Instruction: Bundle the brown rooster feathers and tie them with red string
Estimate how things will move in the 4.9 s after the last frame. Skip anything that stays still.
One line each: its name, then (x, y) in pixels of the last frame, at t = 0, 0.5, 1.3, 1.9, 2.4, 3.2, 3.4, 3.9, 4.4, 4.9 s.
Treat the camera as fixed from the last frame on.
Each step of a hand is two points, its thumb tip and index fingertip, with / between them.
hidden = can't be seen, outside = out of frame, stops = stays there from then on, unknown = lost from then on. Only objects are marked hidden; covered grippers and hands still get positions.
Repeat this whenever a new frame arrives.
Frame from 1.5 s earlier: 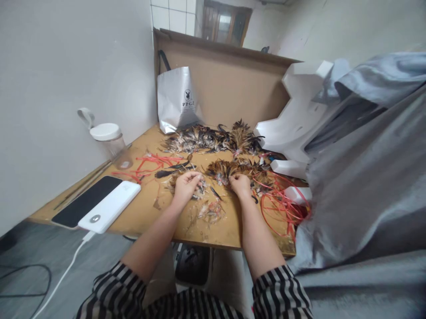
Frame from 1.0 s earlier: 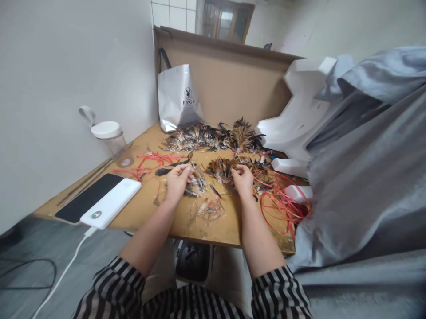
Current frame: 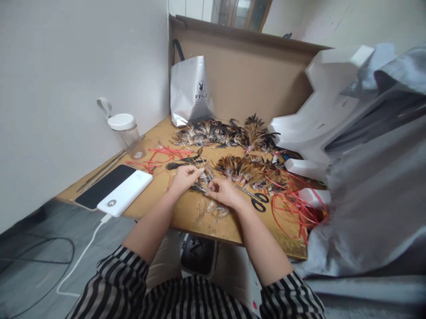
small bunch of brown and dark rooster feathers: (206, 180) (205, 182) (209, 175) (209, 177) (199, 169) (212, 171) stops
left hand: (204, 171)/(200, 179) (205, 175)/(202, 179) (207, 174)/(206, 172) (209, 177)/(208, 179) (199, 166)/(198, 167) (208, 176)/(207, 177) (209, 177)/(207, 177) (209, 180)/(208, 176) (210, 181)/(209, 179) (211, 181)/(209, 180)
right hand: (207, 194)/(210, 191) (210, 190)/(210, 193) (212, 179)/(212, 181) (209, 182)/(208, 184) (211, 192)/(212, 194) (212, 177)/(216, 179) stops

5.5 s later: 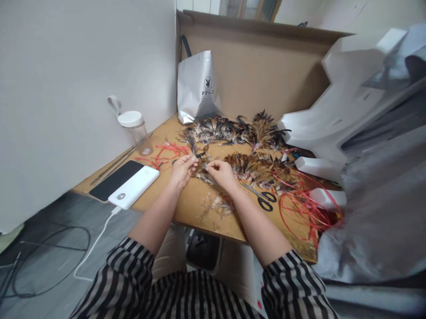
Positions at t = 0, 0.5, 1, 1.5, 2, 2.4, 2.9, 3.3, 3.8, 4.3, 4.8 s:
small bunch of brown and dark rooster feathers: (193, 149) (189, 148) (194, 150) (208, 159) (208, 159) (209, 160) (211, 160) (211, 160) (207, 157) (197, 152) (199, 153)
left hand: (197, 159)/(195, 159) (192, 157)/(190, 157) (198, 161)/(197, 160) (207, 169)/(208, 169) (208, 170)/(208, 170) (209, 171)/(208, 171) (209, 171)/(209, 172) (210, 173)/(210, 172) (208, 168)/(206, 168) (202, 162)/(200, 163) (203, 163)/(202, 163)
right hand: (207, 168)/(206, 170) (210, 169)/(208, 168) (217, 166)/(217, 167) (215, 166)/(214, 168) (214, 169)/(212, 171) (210, 169)/(212, 169) (211, 168)/(214, 166) (211, 168)/(214, 166) (214, 167)/(215, 165) (210, 177)/(212, 179) (216, 167)/(214, 169)

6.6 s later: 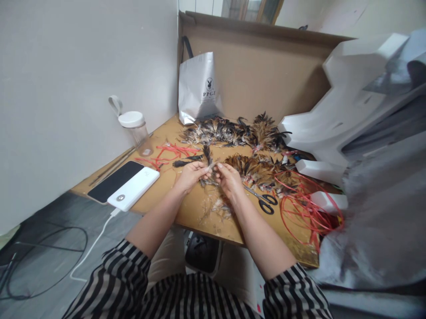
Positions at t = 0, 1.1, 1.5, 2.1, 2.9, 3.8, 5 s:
right hand: (219, 165)/(218, 165) (214, 168)/(214, 171) (216, 169)/(216, 170) (216, 184)/(218, 185) (218, 184)/(219, 187) (217, 178)/(220, 180) (215, 170)/(216, 173)

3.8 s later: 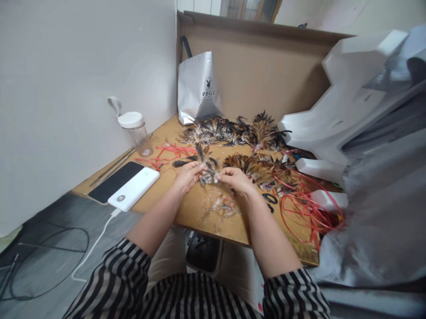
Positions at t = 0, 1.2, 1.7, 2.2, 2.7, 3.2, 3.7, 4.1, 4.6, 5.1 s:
small bunch of brown and dark rooster feathers: (201, 156) (210, 163) (208, 163) (208, 164) (209, 164) (207, 163) (208, 162) (208, 162) (214, 164) (214, 163)
left hand: (206, 166)/(205, 167) (213, 174)/(210, 175) (213, 173)/(211, 174) (213, 174)/(213, 176) (214, 174)/(214, 176) (212, 173)/(212, 175) (212, 173)/(212, 175) (212, 173)/(212, 176) stops
right hand: (217, 177)/(220, 179) (214, 170)/(216, 173) (213, 173)/(215, 173) (215, 170)/(217, 173) (214, 169)/(216, 172) (216, 167)/(214, 172) (213, 169)/(209, 171) (212, 168)/(210, 169) (213, 169)/(216, 175) (214, 169)/(216, 175)

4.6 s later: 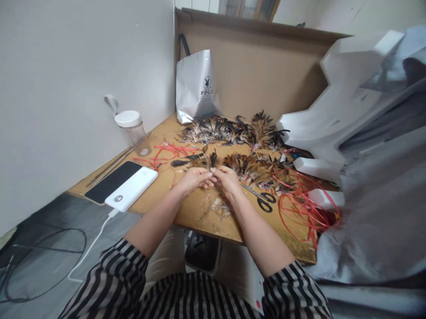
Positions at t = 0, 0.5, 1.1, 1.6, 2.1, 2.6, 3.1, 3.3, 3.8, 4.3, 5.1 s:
small bunch of brown and dark rooster feathers: (213, 163) (213, 162) (211, 162) (204, 160) (201, 158) (196, 156) (199, 158) (199, 157) (196, 160) (191, 166) (192, 163)
left hand: (213, 175)/(215, 178) (212, 173)/(213, 177) (213, 175)/(213, 179) (208, 170)/(211, 169) (207, 168)/(209, 168) (202, 165)/(204, 164) (204, 167)/(206, 168) (205, 168)/(207, 168) (203, 169)/(203, 170) (199, 176)/(200, 175) (199, 173)/(201, 173)
right hand: (212, 169)/(215, 175) (213, 168)/(215, 175) (212, 169)/(215, 176) (209, 174)/(208, 166) (218, 168)/(217, 164) (224, 171)/(221, 172) (215, 181)/(223, 183) (220, 173)/(225, 181) (230, 164)/(229, 172) (223, 170)/(220, 170) (217, 168)/(216, 170)

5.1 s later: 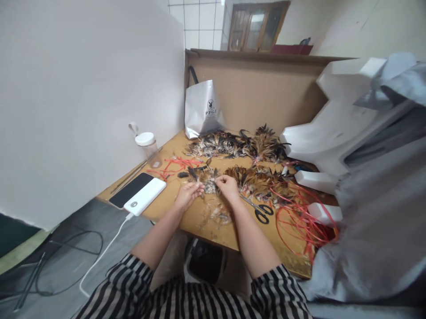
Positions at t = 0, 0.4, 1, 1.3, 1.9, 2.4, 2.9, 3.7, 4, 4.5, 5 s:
left hand: (200, 185)/(202, 185) (201, 185)/(203, 185) (201, 185)/(204, 185) (202, 186)/(205, 186) (201, 185)/(204, 186) (203, 186)/(205, 188) (202, 186)/(204, 188) (203, 187)/(206, 190) (203, 187)/(205, 191) (204, 189)/(206, 191) (206, 191)/(207, 194)
right hand: (217, 181)/(216, 183) (215, 184)/(217, 188) (212, 184)/(212, 186) (210, 186)/(209, 188) (211, 180)/(214, 183) (204, 182)/(205, 184) (205, 180)/(206, 184) (204, 183)/(205, 185) (202, 183)/(204, 185) (204, 185)/(206, 185) (204, 186)/(206, 188)

